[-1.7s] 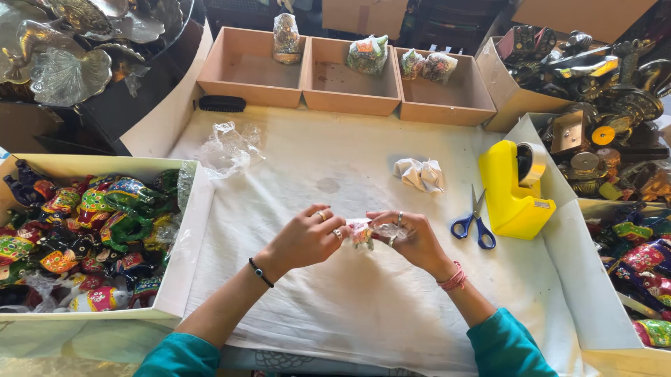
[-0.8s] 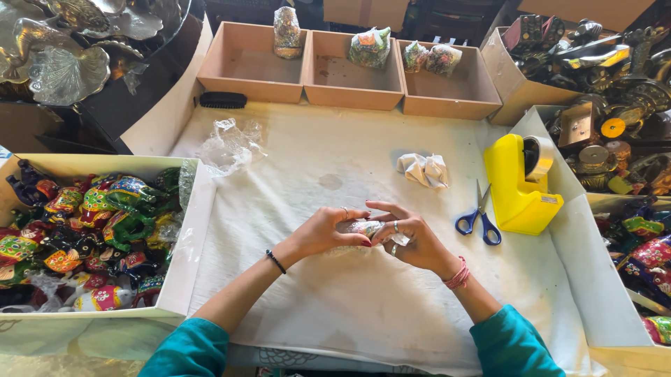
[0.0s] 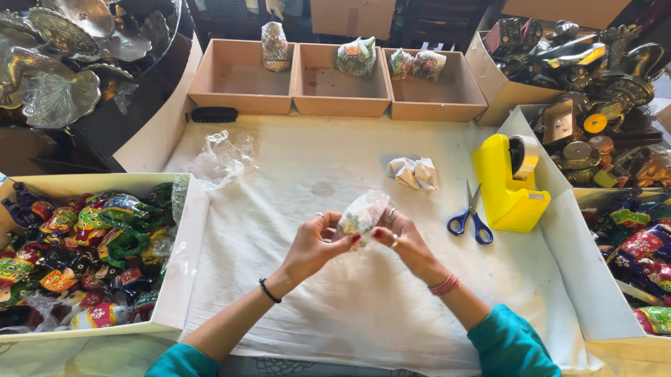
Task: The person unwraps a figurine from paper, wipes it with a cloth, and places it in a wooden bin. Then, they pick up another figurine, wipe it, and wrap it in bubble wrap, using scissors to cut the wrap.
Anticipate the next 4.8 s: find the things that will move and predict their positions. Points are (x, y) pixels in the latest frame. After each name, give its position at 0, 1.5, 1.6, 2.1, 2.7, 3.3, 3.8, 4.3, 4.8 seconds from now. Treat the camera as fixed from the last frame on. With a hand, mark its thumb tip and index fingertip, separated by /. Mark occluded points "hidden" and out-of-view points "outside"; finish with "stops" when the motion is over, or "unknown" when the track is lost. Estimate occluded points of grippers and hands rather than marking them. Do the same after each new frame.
small figurine in bubble wrap: (361, 218) (356, 246) (356, 246) (350, 245) (352, 242) (353, 237) (355, 224) stops
left hand: (355, 238)/(351, 225) (360, 243)/(361, 232) (359, 244)/(361, 232) (350, 231)/(353, 229) (354, 238)/(353, 226) (352, 235)/(358, 226) (358, 233)/(361, 218) (355, 215)/(332, 180) (358, 226)/(344, 187)
right hand: (372, 229)/(365, 215) (371, 251)/(364, 238) (372, 255)/(365, 242) (369, 260)/(358, 245) (363, 254)/(363, 229) (365, 255)/(362, 236) (371, 228)/(364, 205) (367, 217)/(366, 200) (367, 221)/(358, 205)

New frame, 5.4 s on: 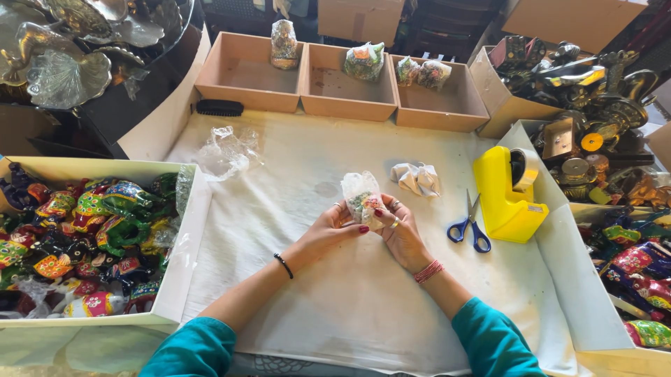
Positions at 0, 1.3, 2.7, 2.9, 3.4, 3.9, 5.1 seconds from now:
small figurine in bubble wrap: (363, 201) (359, 222) (356, 224) (357, 221) (352, 219) (345, 221) (336, 205)
left hand: (365, 228)/(367, 202) (360, 219)/(362, 187) (352, 215)/(358, 207) (352, 217)/(361, 209) (352, 215)/(348, 189) (348, 221)/(356, 220) (344, 213)/(335, 186)
right hand: (379, 209)/(373, 196) (369, 218)/(366, 209) (364, 222)/(364, 212) (365, 217)/(366, 210) (364, 224)/(358, 212) (353, 236)/(350, 224) (579, 178)/(565, 179)

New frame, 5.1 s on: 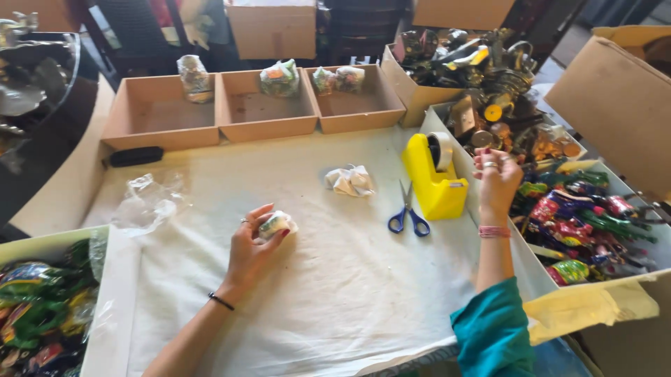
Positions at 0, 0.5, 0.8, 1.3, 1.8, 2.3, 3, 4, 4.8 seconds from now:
strip of clear tape: hidden (453, 165) (453, 166) (457, 173) (459, 186) (461, 187) (347, 202) (289, 228) hidden
right hand: (490, 149)/(480, 153) (454, 167)/(465, 178) (458, 169)/(462, 173) (470, 182)/(467, 188) (462, 192)/(464, 196) (462, 195)/(465, 197) (371, 220)/(347, 206) (297, 232)/(292, 228) (292, 233)/(304, 225)

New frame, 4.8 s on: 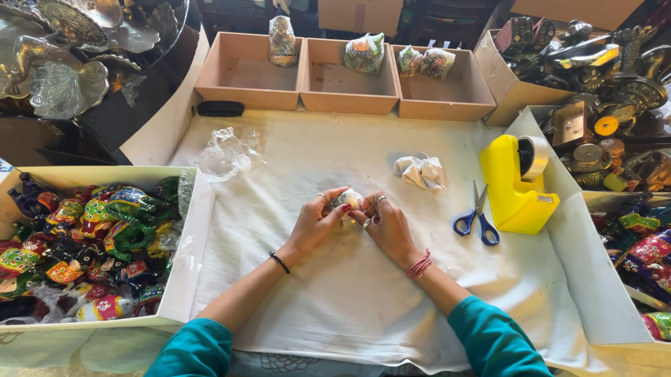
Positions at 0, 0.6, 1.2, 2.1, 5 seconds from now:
small figurine in bubble wrap: (345, 203) (351, 207) (361, 209) (447, 69) (436, 86)
left hand: (346, 206)/(347, 190) (340, 201)/(349, 188) (356, 225)/(351, 189) (364, 213)/(362, 189) (364, 324)/(361, 319)
right hand: (354, 213)/(367, 208) (360, 221)/(363, 198) (382, 212)/(371, 199) (460, 72)/(454, 61) (513, 38)/(504, 31)

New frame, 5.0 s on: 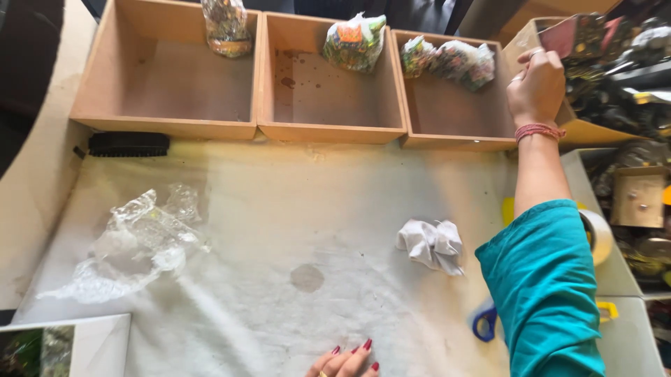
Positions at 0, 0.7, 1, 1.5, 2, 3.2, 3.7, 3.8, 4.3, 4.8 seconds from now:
small white wiping cloth: (431, 244) (374, 185) (339, 232) (330, 242) (330, 242) (391, 234) (390, 246) (390, 244) (364, 254) (358, 257)
small red and green painted figurine: hidden hidden hidden hidden (417, 248) (351, 229) (356, 235) (360, 238) (346, 262) (342, 264)
left hand: (367, 364)/(364, 360) (336, 313)/(338, 284) (331, 304)/(329, 276) (310, 293)/(311, 270) (344, 297)/(339, 257) (346, 248)/(350, 226) (351, 254)/(356, 232) (355, 259)/(360, 237) (361, 280)/(363, 258) (360, 283)/(360, 260)
right hand: (532, 70)/(524, 62) (372, 199)/(380, 186) (352, 236)/(344, 220) (509, 171)/(527, 151) (408, 263)/(430, 243) (388, 259)/(390, 240) (403, 252)/(397, 238) (402, 257)/(399, 234) (382, 281)/(371, 263) (378, 284)/(361, 274)

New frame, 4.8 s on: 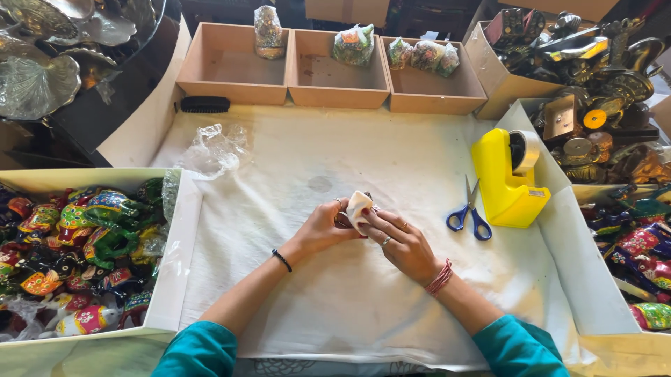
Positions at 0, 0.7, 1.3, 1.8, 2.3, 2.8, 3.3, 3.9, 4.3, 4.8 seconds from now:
small white wiping cloth: (360, 209) (371, 205) (373, 212) (377, 214) (389, 211) (399, 202) (388, 214) (397, 208) (389, 211) (377, 204)
small red and green painted figurine: (345, 219) (370, 222) (369, 226) (367, 223) (370, 221) (377, 214) (374, 215) (372, 210) (370, 209) (357, 195)
left hand: (363, 234)/(362, 214) (366, 232)/(371, 219) (367, 237)/(373, 222) (367, 236)/(372, 224) (368, 236)/(372, 221) (369, 230)/(373, 216) (369, 236)/(372, 218) (367, 232)/(371, 212) (364, 229)/(367, 210) (358, 213)/(356, 188)
right hand: (380, 233)/(362, 222) (390, 214)/(383, 198) (388, 216)/(381, 209) (388, 213)/(381, 212) (397, 207)/(387, 217) (407, 199)/(408, 193) (389, 212)/(384, 207) (400, 201)/(391, 200) (393, 206)/(387, 202) (386, 196)/(385, 188)

